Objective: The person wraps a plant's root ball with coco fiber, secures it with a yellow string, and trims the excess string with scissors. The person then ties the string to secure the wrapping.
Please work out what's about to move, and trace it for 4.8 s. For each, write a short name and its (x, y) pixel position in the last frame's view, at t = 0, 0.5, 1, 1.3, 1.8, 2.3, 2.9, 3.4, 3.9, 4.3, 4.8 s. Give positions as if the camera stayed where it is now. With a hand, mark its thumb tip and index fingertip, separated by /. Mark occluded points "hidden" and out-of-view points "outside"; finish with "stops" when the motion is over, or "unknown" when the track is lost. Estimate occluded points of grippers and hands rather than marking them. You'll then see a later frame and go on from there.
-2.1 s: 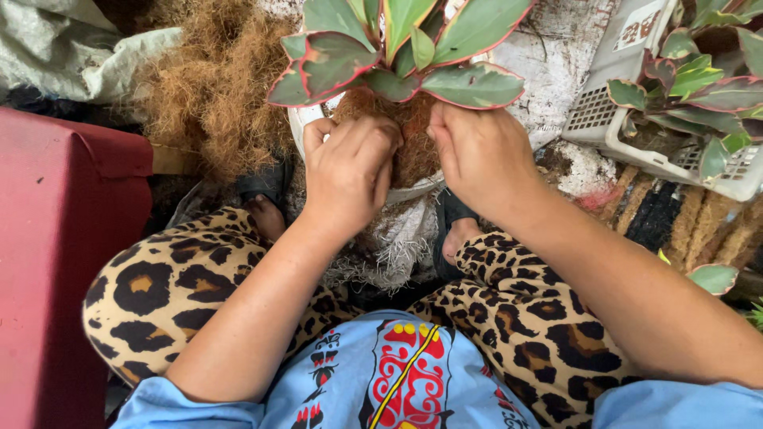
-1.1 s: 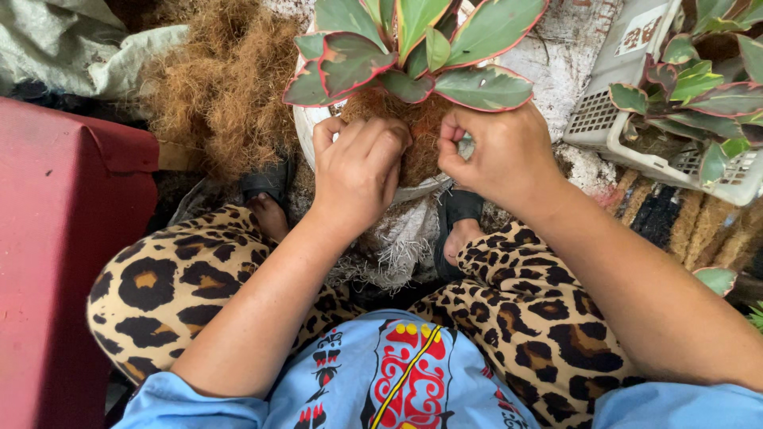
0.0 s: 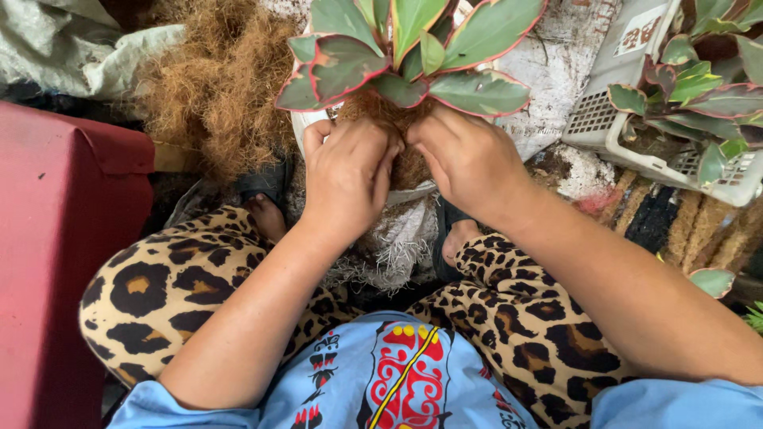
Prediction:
left hand: (388, 152)/(390, 147) (394, 157)/(391, 149) (404, 156)/(396, 142) (394, 149)/(385, 142) (390, 149)/(385, 143) (389, 146)/(384, 140) (393, 145)/(387, 138) (395, 144)/(387, 135) stops
right hand: (418, 145)/(419, 136) (411, 145)/(415, 139) (411, 148)/(418, 143) (410, 151)/(412, 128) (436, 142)/(437, 136) (427, 143)/(433, 133) (434, 136)/(437, 126) (427, 141)/(432, 140) (428, 137)/(418, 132) (421, 145)/(415, 137) (427, 160)/(402, 148)

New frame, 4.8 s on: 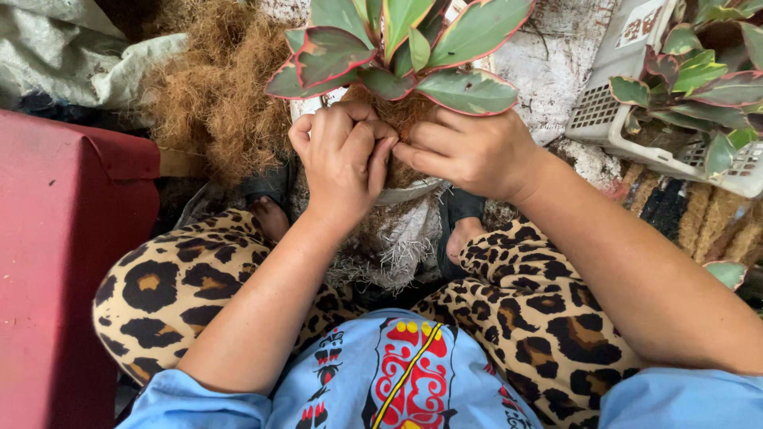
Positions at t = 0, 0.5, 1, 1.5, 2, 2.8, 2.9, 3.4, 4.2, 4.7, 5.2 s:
variegated plant with coco fiber root ball: (389, 81) (388, 77) (386, 75) (382, 75) (380, 80) (375, 80) (375, 79) (373, 79) (376, 79) (370, 81) (368, 79)
left hand: (390, 140)/(383, 133) (392, 137)/(381, 131) (389, 142)/(378, 137) (393, 138)/(385, 134) (386, 139)/(386, 138) (376, 144)/(378, 131) (370, 144)/(362, 129) (395, 146)/(384, 135) (394, 142)/(386, 139) stops
right hand: (425, 158)/(400, 148) (411, 145)/(412, 139) (417, 139)/(418, 134) (418, 134)/(418, 130) (416, 135)/(417, 130) (410, 135)/(417, 134) (411, 136)/(417, 135) (409, 137)/(416, 133) (410, 136)/(414, 133) (406, 131)/(411, 128) (407, 146)/(414, 116)

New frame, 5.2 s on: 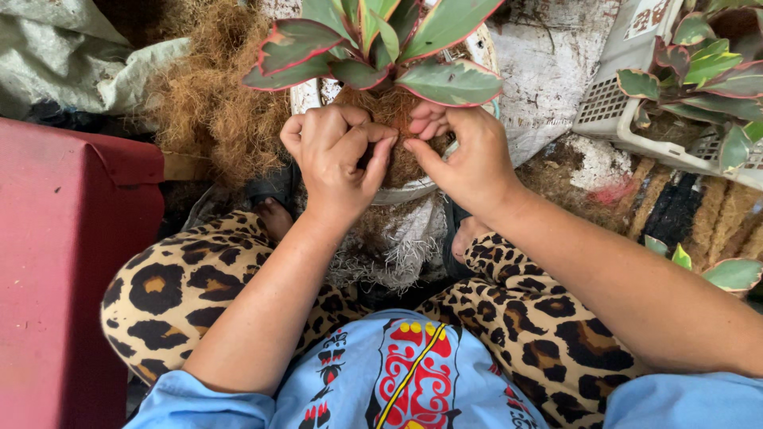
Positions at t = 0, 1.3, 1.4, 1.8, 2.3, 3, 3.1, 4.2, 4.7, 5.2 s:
right hand: (409, 143)/(415, 113) (411, 140)/(419, 137) (410, 139)/(418, 138) (414, 136)/(414, 129) (417, 152)/(419, 143) unknown

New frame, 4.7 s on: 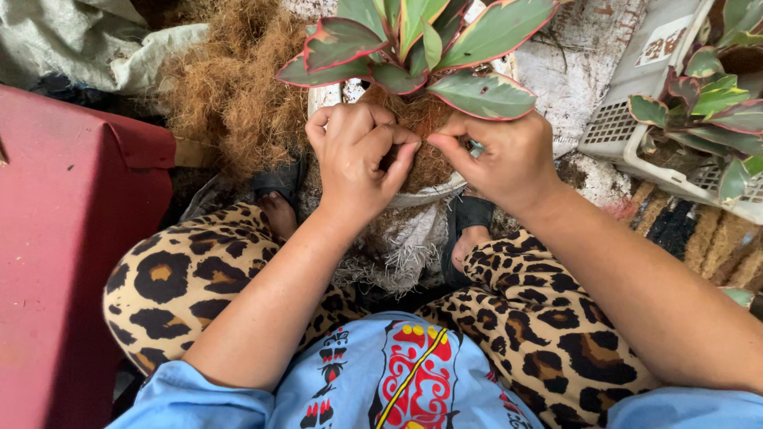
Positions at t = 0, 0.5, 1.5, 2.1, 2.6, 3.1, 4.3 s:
right hand: (432, 139)/(445, 134) (438, 140)/(455, 140) (423, 144)/(429, 144) (439, 148)/(431, 140) (440, 150)/(438, 142) (447, 159)/(426, 143) (435, 151)/(435, 143)

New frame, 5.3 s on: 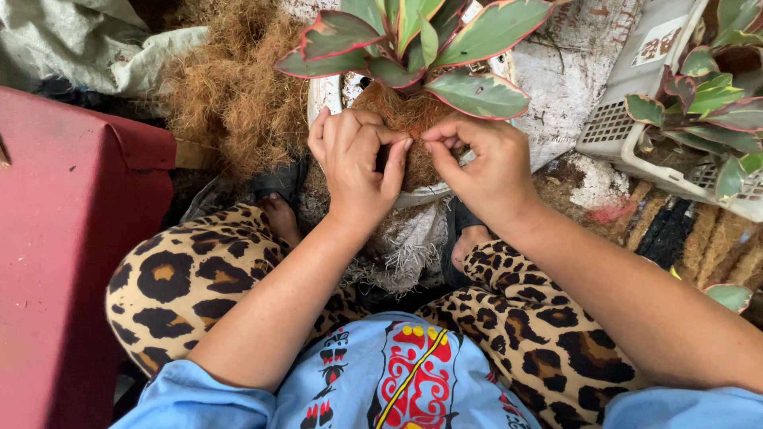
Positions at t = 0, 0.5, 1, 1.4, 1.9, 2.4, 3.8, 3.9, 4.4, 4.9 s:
right hand: (434, 143)/(432, 134) (434, 144)/(438, 139) (443, 145)/(447, 144) (437, 145)/(439, 138) (430, 144)/(431, 138) (422, 146)/(424, 140) (426, 141)/(432, 137) (428, 144)/(432, 140) (429, 155)/(434, 151) (425, 145)/(433, 143)

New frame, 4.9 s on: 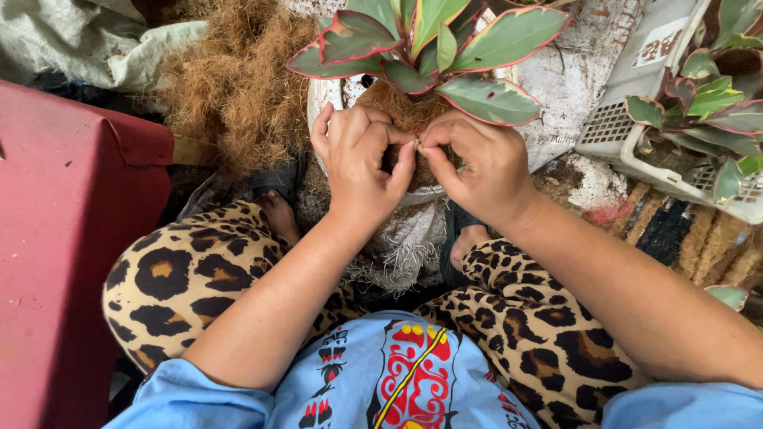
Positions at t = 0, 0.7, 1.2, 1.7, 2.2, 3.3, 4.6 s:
variegated plant with coco fiber root ball: (412, 79) (404, 72) (408, 73) (417, 81) (408, 84) (398, 73) (393, 70)
thin string: (418, 144) (413, 145) (419, 143) (422, 144) (426, 145) (434, 133) (424, 132)
right hand: (427, 144)/(436, 142) (421, 159)/(435, 157) (437, 146)/(449, 139) (446, 143)/(447, 134) (439, 147)/(444, 139) (459, 131)/(461, 122) (432, 139)/(430, 124)

